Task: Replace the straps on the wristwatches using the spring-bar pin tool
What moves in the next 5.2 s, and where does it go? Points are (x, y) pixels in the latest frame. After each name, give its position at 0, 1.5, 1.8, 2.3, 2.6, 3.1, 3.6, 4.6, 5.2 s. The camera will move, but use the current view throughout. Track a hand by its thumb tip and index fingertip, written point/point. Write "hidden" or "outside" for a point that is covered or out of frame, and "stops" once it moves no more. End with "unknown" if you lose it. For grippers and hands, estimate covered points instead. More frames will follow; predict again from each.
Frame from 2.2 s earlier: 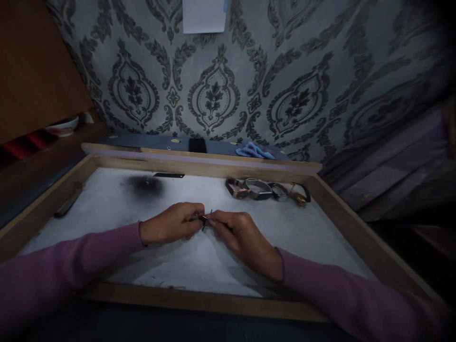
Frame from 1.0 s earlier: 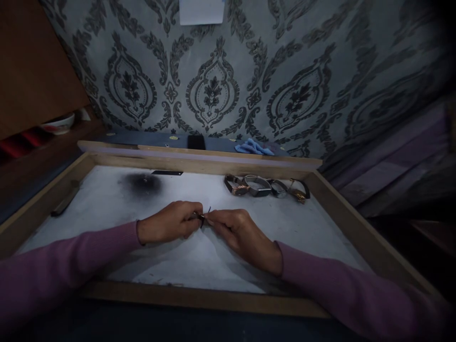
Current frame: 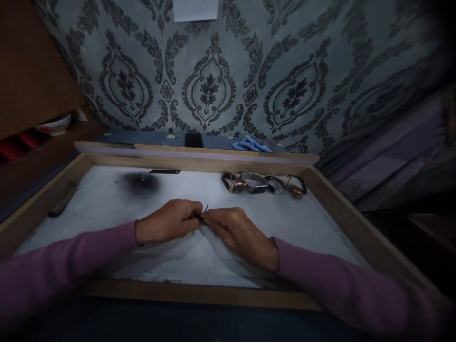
wristwatch with dark brown leather strap: (198, 219) (196, 217) (193, 215) (191, 206) (190, 205) (190, 205) (189, 206) (188, 211) (188, 215)
thin metal spring-bar tool: (202, 216) (205, 213) (214, 205) (217, 196) (215, 191) (216, 190) (215, 193) stops
left hand: (193, 222)/(197, 227) (195, 222)/(197, 227) (198, 223)/(195, 226) (204, 213)/(194, 218) (203, 213)/(195, 216) (204, 212)/(197, 219) (201, 217)/(198, 212) (193, 220)/(191, 215) (176, 216)/(185, 205)
right hand: (207, 219)/(207, 236) (210, 216)/(202, 222) (218, 206)/(205, 200) (222, 195)/(216, 197) (212, 207)/(212, 210) (213, 206)/(214, 210) (210, 206)/(215, 210) (208, 208)/(214, 213) (211, 209)/(212, 211)

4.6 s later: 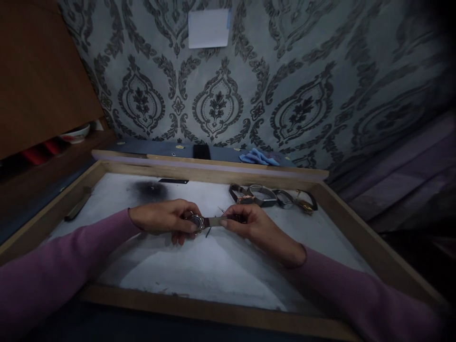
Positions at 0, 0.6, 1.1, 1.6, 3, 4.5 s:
left hand: (202, 232)/(200, 227) (186, 227)/(194, 216) (179, 222)/(183, 227) (189, 215)/(178, 218) (199, 210)/(190, 215) (198, 213)/(198, 212)
right hand: (217, 221)/(223, 226) (220, 222)/(220, 223) (229, 204)/(233, 223) (228, 235)/(225, 222) (204, 224)/(205, 216) (201, 209)/(208, 217)

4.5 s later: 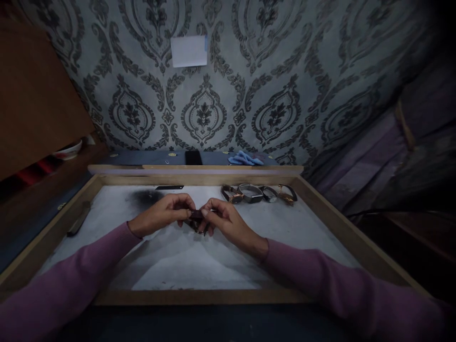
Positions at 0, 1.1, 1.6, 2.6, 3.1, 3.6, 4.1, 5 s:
left hand: (196, 214)/(195, 213) (194, 218)/(194, 214) (194, 218)/(194, 214) (202, 223)/(198, 222) (199, 223)/(196, 221) (200, 224)/(196, 221) (201, 223)/(194, 223) (196, 221)/(199, 225)
right hand: (198, 210)/(205, 217) (204, 221)/(201, 212) (209, 231)/(205, 221) (201, 232)/(202, 225) (202, 230)/(204, 226) stops

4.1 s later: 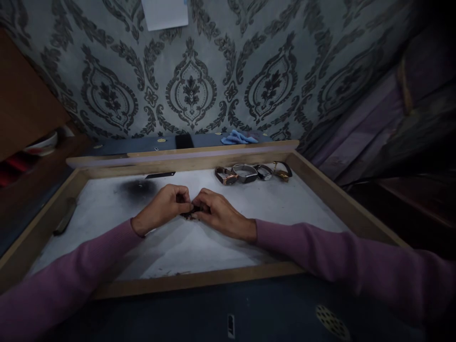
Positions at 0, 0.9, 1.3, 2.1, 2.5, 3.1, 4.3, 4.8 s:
wristwatch with dark brown leather strap: (191, 211) (191, 209) (192, 210) (188, 201) (188, 201) (191, 201) (200, 204) (194, 204)
left hand: (194, 208)/(186, 209) (188, 206)/(191, 210) (190, 207)/(193, 210) (185, 203)/(185, 194) (185, 201)/(187, 189) (191, 201)/(191, 190) (200, 183)/(199, 189) (199, 186)/(190, 192)
right hand: (195, 214)/(196, 212) (195, 213)/(194, 211) (196, 213)/(195, 212) (193, 204)/(196, 201) (193, 201)/(196, 199) (192, 199)/(190, 192) (193, 185)/(191, 183) (202, 213)/(200, 206)

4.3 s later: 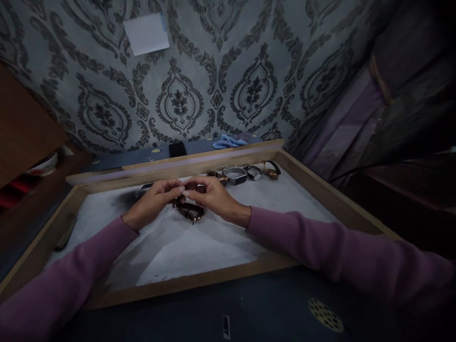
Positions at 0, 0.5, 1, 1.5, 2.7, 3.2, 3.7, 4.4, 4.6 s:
wristwatch with dark brown leather strap: (190, 209) (185, 210) (186, 210) (189, 213) (184, 214) (191, 199) (203, 184) stops
left hand: (188, 189)/(189, 194) (187, 192)/(181, 199) (187, 207)/(178, 211) (186, 210)/(182, 214) (186, 206)/(183, 205) (191, 192)/(184, 187) (207, 176)/(202, 177) (207, 191)/(209, 193) (211, 202)/(209, 206)
right hand: (182, 192)/(181, 190) (195, 218)/(193, 211) (192, 216)/(193, 211) (188, 218)/(188, 214) (189, 219)/(188, 217) (193, 198)/(197, 201) (253, 184)/(249, 185) (249, 193)/(244, 196) (244, 206)/(238, 207)

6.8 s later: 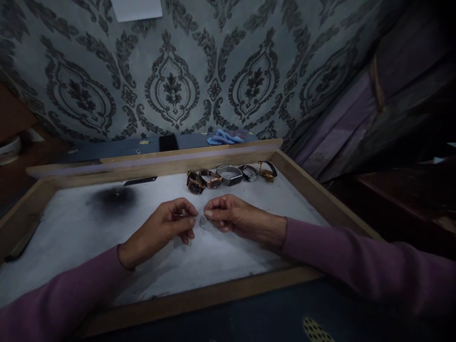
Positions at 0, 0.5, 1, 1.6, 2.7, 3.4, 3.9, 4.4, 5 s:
small clear plastic sleeve: (203, 220) (194, 219) (192, 213) (194, 214) (190, 211) stops
left hand: (201, 221)/(196, 218) (198, 215)/(193, 219) (192, 209)/(187, 214) (193, 210)/(191, 216) (187, 216)/(192, 227) (186, 218)/(193, 228) (186, 220)/(194, 229) (186, 220)/(195, 228) (187, 222)/(188, 238)
right hand: (202, 215)/(208, 218) (191, 217)/(196, 219) (189, 208)/(192, 212) (189, 211)/(195, 213) (189, 208)/(193, 211) (188, 210)/(194, 215) (188, 212)/(194, 217) (188, 212)/(194, 216) (185, 216)/(192, 221)

